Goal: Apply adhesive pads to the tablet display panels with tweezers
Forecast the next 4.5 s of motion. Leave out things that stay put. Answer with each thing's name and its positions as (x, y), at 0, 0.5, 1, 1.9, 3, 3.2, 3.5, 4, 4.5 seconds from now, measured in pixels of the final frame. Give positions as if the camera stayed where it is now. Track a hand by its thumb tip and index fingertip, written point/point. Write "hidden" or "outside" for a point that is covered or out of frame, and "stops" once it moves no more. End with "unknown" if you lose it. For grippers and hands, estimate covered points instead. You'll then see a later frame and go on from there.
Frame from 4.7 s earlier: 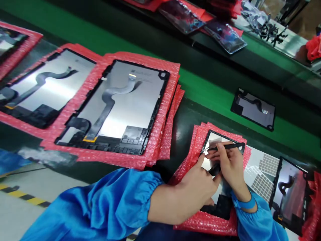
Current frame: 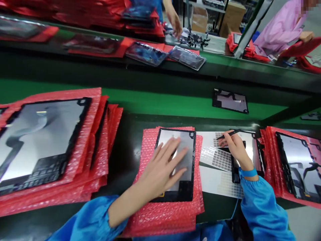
black tweezers: (228, 135) (227, 133) (221, 137) (205, 143) (236, 181) (236, 181) (237, 174) (170, 135) (168, 134)
left hand: (181, 168)/(186, 152) (180, 160)/(177, 141) (182, 166)/(183, 153) (190, 174)/(190, 157) (204, 220)/(209, 188) (205, 223)/(209, 189) (210, 229)/(211, 190) (180, 192)/(176, 156) (178, 194)/(176, 164)
right hand: (224, 133)/(223, 136) (222, 131)/(222, 135) (218, 135)/(216, 139) (201, 143)/(200, 147) (229, 181)/(227, 182) (229, 181)/(226, 182) (234, 172)/(230, 176) (162, 134)/(165, 139) (158, 134)/(162, 140)

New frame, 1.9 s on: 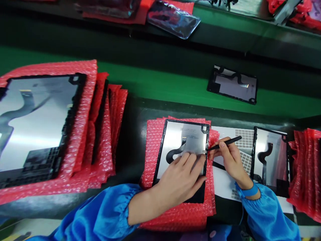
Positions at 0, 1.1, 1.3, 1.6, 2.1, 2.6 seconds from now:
black tweezers: (224, 143) (254, 188) (254, 189) (260, 185) (184, 131) (180, 129)
left hand: (204, 175)/(204, 156) (214, 222)/(221, 190) (215, 226)/(221, 190) (221, 237)/(225, 195) (191, 192)/(188, 153) (189, 194)/(187, 160)
right hand: (220, 142)/(218, 147) (246, 188)/(242, 187) (246, 187)/(241, 186) (257, 182)/(250, 185) (174, 130)/(177, 134) (170, 128)/(174, 134)

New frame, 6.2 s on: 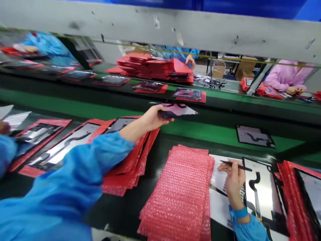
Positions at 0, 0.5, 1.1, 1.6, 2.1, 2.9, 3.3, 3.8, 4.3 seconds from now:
black tweezers: (236, 165) (245, 169) (239, 161) (232, 167) (215, 174) (215, 173) (253, 206) (251, 224) (251, 221)
tablet display panel with ribbon cable: (177, 110) (178, 187) (181, 182) stops
left hand: (169, 111)/(173, 113) (182, 219)/(186, 239) (192, 229)/(197, 229) (198, 193)/(199, 186) (197, 195)/(199, 185) (196, 194)/(199, 180) (208, 235)/(213, 209) outside/(219, 221) outside/(219, 220)
right hand: (235, 163)/(230, 162) (240, 166)/(238, 168) (234, 159)/(234, 163) (230, 164)/(228, 168) (211, 172)/(210, 175) (212, 170)/(210, 173) (247, 202)/(245, 203) (242, 221)/(241, 223) (244, 218)/(242, 221)

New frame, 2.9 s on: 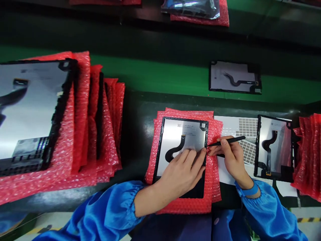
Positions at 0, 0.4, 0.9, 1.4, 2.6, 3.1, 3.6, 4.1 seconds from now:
black tweezers: (226, 141) (269, 170) (259, 179) (260, 178) (262, 161) (182, 127) (180, 128) (207, 131)
left hand: (202, 165)/(204, 149) (220, 202)/(223, 177) (216, 201)/(226, 178) (218, 204)/(226, 178) (226, 221)/(217, 195) (192, 189)/(188, 149) (189, 191)/(185, 153) (171, 155)/(168, 149)
right hand: (223, 139)/(219, 141) (262, 167)/(257, 165) (251, 178)/(247, 177) (254, 176)/(249, 177) (256, 157)/(249, 160) (171, 126)/(175, 131) (170, 129)/(173, 132) (197, 128)/(197, 130)

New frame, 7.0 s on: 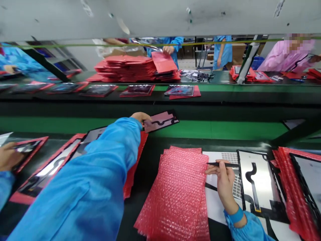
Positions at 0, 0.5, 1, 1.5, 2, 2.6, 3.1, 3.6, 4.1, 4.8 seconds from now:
black tweezers: (223, 164) (233, 162) (239, 165) (240, 169) (237, 169) (210, 169) (208, 173) (208, 172) (246, 200) (247, 221)
tablet display panel with ribbon cable: hidden hidden (171, 196) (176, 191) (176, 194) (176, 189) stops
right hand: (221, 163)/(217, 163) (231, 158)/(227, 158) (235, 163)/(234, 165) (235, 167)/(235, 169) (231, 167)/(232, 169) (207, 168)/(208, 173) (204, 171)/(205, 177) (203, 172)/(204, 176) (241, 198)/(239, 198) (238, 218)/(236, 223)

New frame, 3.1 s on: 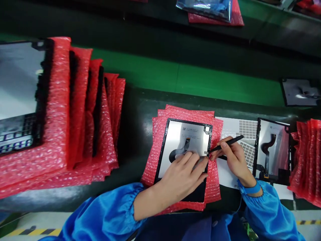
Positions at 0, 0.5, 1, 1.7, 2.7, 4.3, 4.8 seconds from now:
black tweezers: (226, 144) (226, 143) (265, 174) (255, 185) (185, 131) (227, 141) (230, 140)
tablet display panel with ribbon cable: (184, 159) (184, 159) (184, 159) (184, 159) (184, 159) (185, 170) outside
red bubble wrap sleeve: (182, 162) (182, 162) (182, 162) (182, 162) (182, 162) (185, 170) (16, 115)
left hand: (207, 174)/(207, 158) (206, 173)/(207, 153) (216, 193)/(220, 171) (214, 208)/(222, 183) (193, 185)/(190, 151) (163, 150)/(166, 152) unknown
right hand: (222, 142)/(219, 147) (221, 143)/(218, 146) (260, 172)/(254, 169) (247, 183)/(242, 184) (175, 129)/(178, 133) (224, 140)/(220, 139) unknown

